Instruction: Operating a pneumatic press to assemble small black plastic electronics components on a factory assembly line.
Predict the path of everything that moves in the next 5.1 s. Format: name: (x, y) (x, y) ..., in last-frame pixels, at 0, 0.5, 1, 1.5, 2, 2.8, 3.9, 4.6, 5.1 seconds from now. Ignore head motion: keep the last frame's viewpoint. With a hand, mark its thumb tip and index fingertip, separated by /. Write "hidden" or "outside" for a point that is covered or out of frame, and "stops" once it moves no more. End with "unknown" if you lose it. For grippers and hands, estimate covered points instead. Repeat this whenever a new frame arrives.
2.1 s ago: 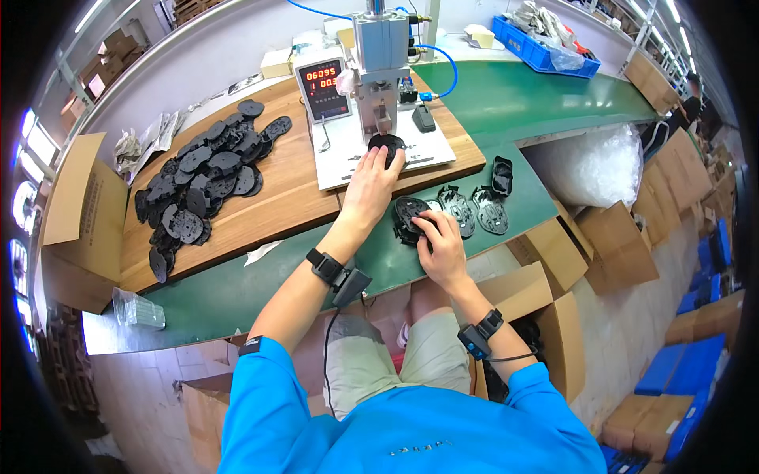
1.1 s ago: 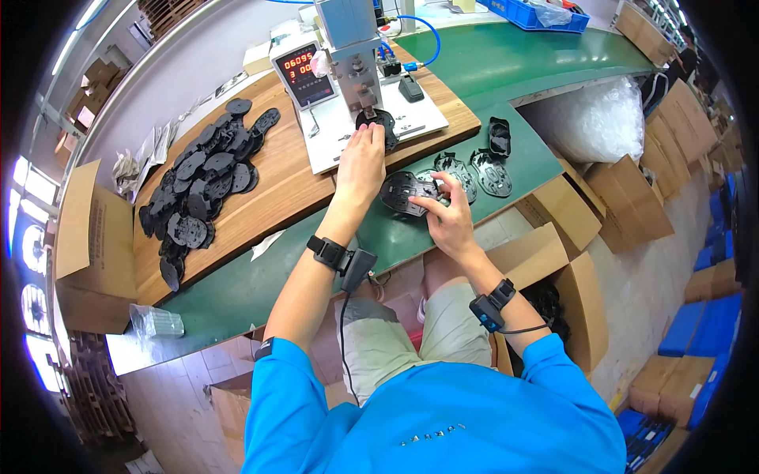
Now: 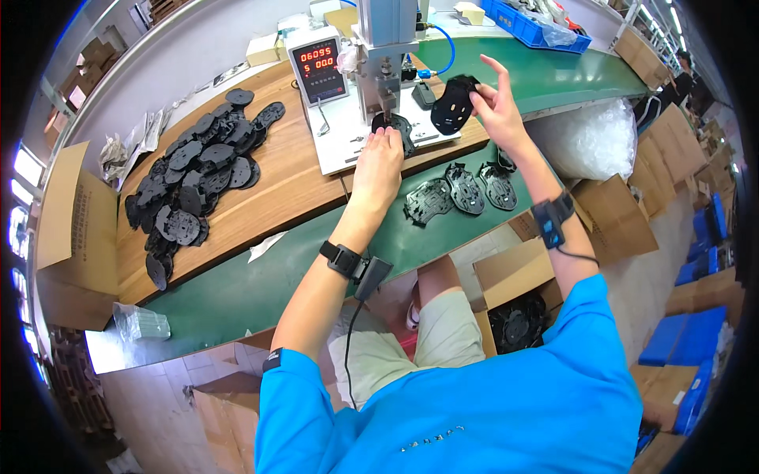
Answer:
black oval plastic base plate: (393, 133) (389, 134) (381, 184) (384, 192) (384, 194) (384, 197) (425, 84) (414, 82) (420, 80)
black oval plastic base plate: (454, 104) (428, 90) (432, 93) (424, 83) (426, 81) (452, 182) (459, 188) stops
left hand: (386, 155)/(390, 134) (384, 169)/(394, 141) (376, 213)/(373, 193) (389, 212)/(378, 198) (390, 212)/(378, 197) (379, 211)/(375, 182) (387, 213)/(380, 175) (379, 213)/(377, 179) (382, 219)/(380, 182)
right hand: (472, 91)/(468, 72) (431, 68)/(427, 66) (430, 72)/(447, 61) (415, 100)/(436, 63) (416, 99)/(441, 61) (437, 209)/(450, 155) (415, 96)/(442, 67) (408, 103)/(432, 69) (409, 99)/(438, 64)

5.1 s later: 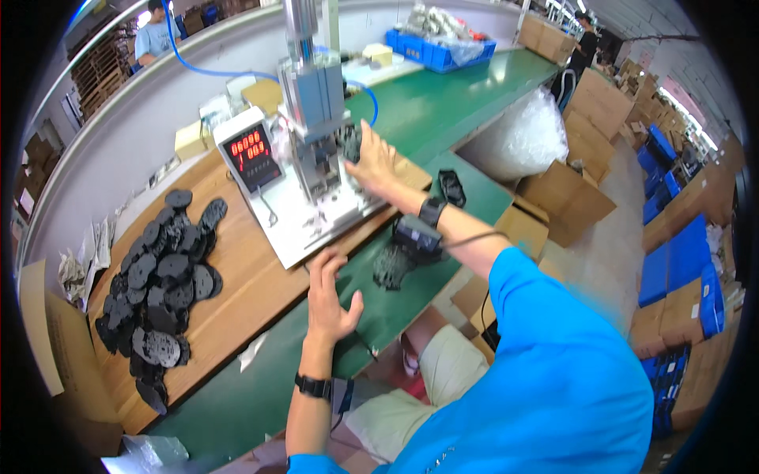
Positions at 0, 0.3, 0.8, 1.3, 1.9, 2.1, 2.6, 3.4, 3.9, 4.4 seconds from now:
black oval plastic base plate: (351, 142) (351, 146) (391, 238) (408, 275) (408, 275) (408, 275) (408, 275) hidden hidden hidden
bunch of black plastic plates: (401, 257) (401, 257) (401, 257) (401, 257) (401, 257) (401, 257) (460, 254) (462, 261) (462, 265) (469, 285)
black hollow plastic shell: (451, 187) (451, 187) (451, 187) (450, 189) (439, 173) (446, 175) stops
left hand: (355, 293)/(343, 259) (356, 293)/(344, 259) (361, 291)/(348, 257) (354, 294)/(341, 258) (355, 293)/(341, 259) (358, 294)/(345, 260) (375, 296)/(361, 252) (397, 303)/(379, 260) (397, 307)/(377, 268) (404, 319)/(390, 278)
right hand: (344, 164)/(364, 121) (345, 164)/(367, 119) (388, 267)/(394, 224) (435, 201)/(448, 177) (437, 190)/(442, 171) (421, 267)/(419, 238) (414, 260)/(407, 236) (409, 310)/(396, 257) (410, 310)/(397, 264) (432, 287)/(406, 281)

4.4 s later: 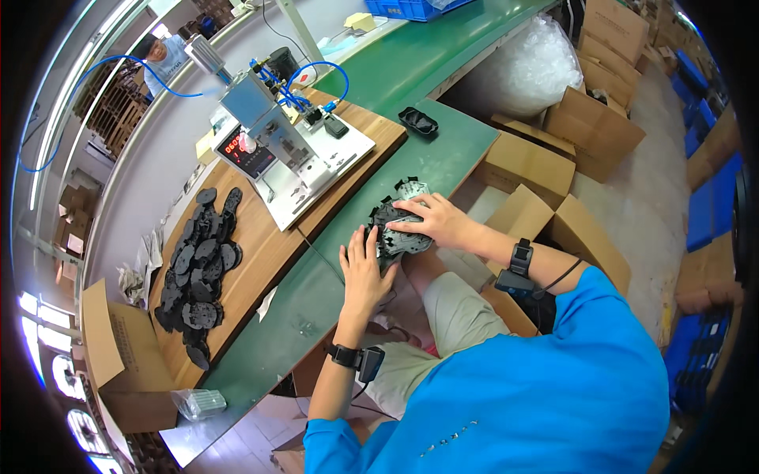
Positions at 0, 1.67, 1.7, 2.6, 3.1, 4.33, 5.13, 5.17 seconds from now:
bunch of black plastic plates: (400, 225) (527, 262) (527, 270) hidden hidden hidden hidden hidden
black oval plastic base plate: hidden hidden hidden hidden hidden (278, 331) (386, 220) (385, 218)
black oval plastic base plate: hidden hidden hidden hidden hidden (271, 344) (289, 307) (290, 307)
left hand: (395, 265)/(372, 227) (476, 271)/(469, 248) (482, 279)/(475, 254) (294, 348)/(290, 337) (233, 321)/(217, 316) (275, 335)/(261, 323) (294, 332)/(289, 314) (295, 333)/(289, 314)
right hand: (421, 232)/(388, 228) (501, 291)/(493, 262) (506, 296)/(499, 268) (541, 247)/(543, 236) (326, 332)/(308, 325) (287, 349)/(276, 321) (409, 243)/(389, 232) (412, 244)/(389, 230)

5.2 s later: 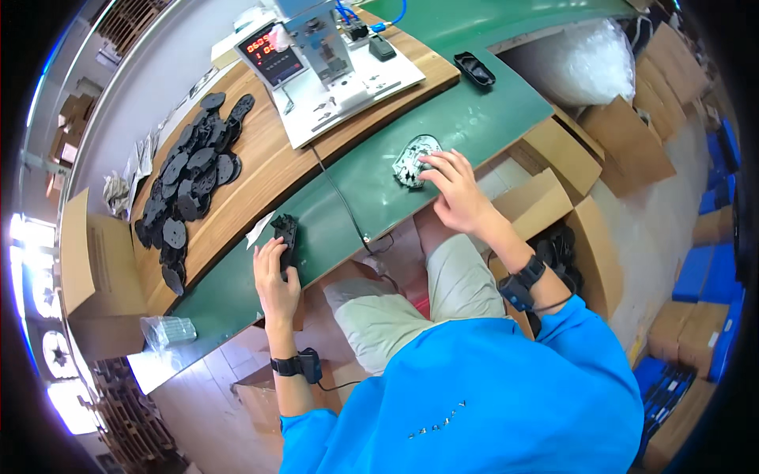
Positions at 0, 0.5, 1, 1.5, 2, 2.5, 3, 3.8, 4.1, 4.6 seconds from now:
black oval plastic base plate: (416, 161) (428, 180) (355, 107) (352, 92) stops
black oval plastic base plate: (285, 239) (280, 257) (266, 272) (274, 272) (275, 268) (289, 283) (284, 242) stops
left hand: (285, 271)/(283, 248) (284, 279)/(275, 255) (276, 274)/(260, 260) (311, 285)/(282, 274) (309, 282)/(280, 269) (304, 303)/(300, 279) (301, 263)/(290, 234) (302, 262)/(291, 241) (297, 263)/(287, 243) (296, 264)/(286, 245)
right hand: (438, 198)/(419, 176) (447, 205)/(437, 187) (386, 119)/(362, 104) (367, 108)/(350, 100) (370, 100)/(352, 96) (372, 108)/(354, 102) stops

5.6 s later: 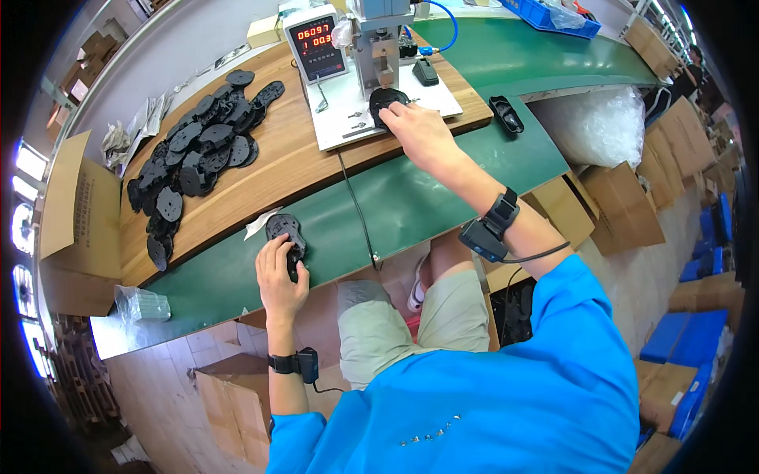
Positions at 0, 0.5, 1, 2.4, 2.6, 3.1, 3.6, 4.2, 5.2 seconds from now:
black oval plastic base plate: (389, 108) (389, 108) (389, 108) (389, 106) (381, 137) (378, 258) (480, 236) (527, 302) hidden
left hand: (296, 265)/(290, 244) (296, 264)/(291, 244) (297, 265)/(290, 245) (295, 263)/(288, 242) (292, 262)/(283, 242) (353, 246)/(355, 235) (317, 108)/(318, 101) (276, 192)/(273, 173) (253, 263)/(239, 246)
right hand: (402, 130)/(390, 118) (403, 130)/(393, 119) (401, 129)/(392, 120) (403, 124)/(392, 115) (404, 156)/(391, 149) (408, 275)/(397, 271) (494, 260)/(491, 240) (518, 319)/(522, 312) (492, 392)/(493, 401)

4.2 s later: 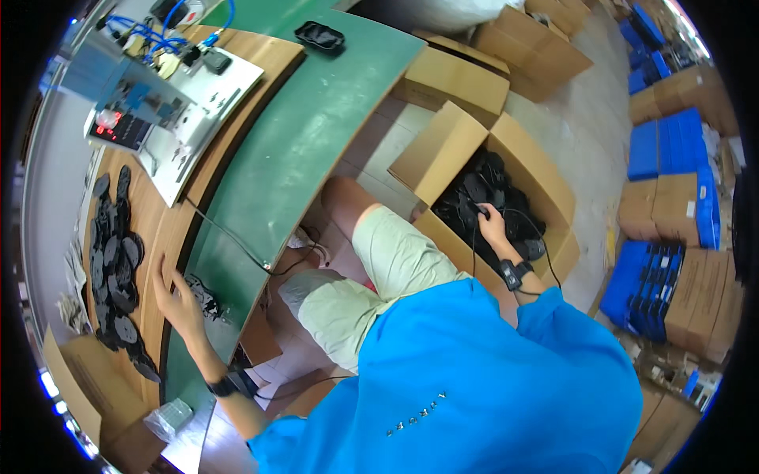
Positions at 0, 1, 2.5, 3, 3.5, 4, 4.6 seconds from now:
open cardboard box of black parts: (489, 201) (489, 201) (466, 197) (416, 176) (418, 177) (438, 190) (407, 221)
left hand: (169, 263)/(159, 248) (200, 328)/(183, 321) (209, 333)/(195, 326) (214, 336)/(200, 323) (213, 333)/(201, 322) (213, 330)/(200, 321) (220, 321)/(198, 308)
right hand: (477, 214)/(478, 205) (494, 295)/(502, 301) (450, 170)/(451, 170) (396, 159)/(396, 159) (426, 233)/(433, 215) (433, 227)/(445, 225) (415, 209)/(418, 208)

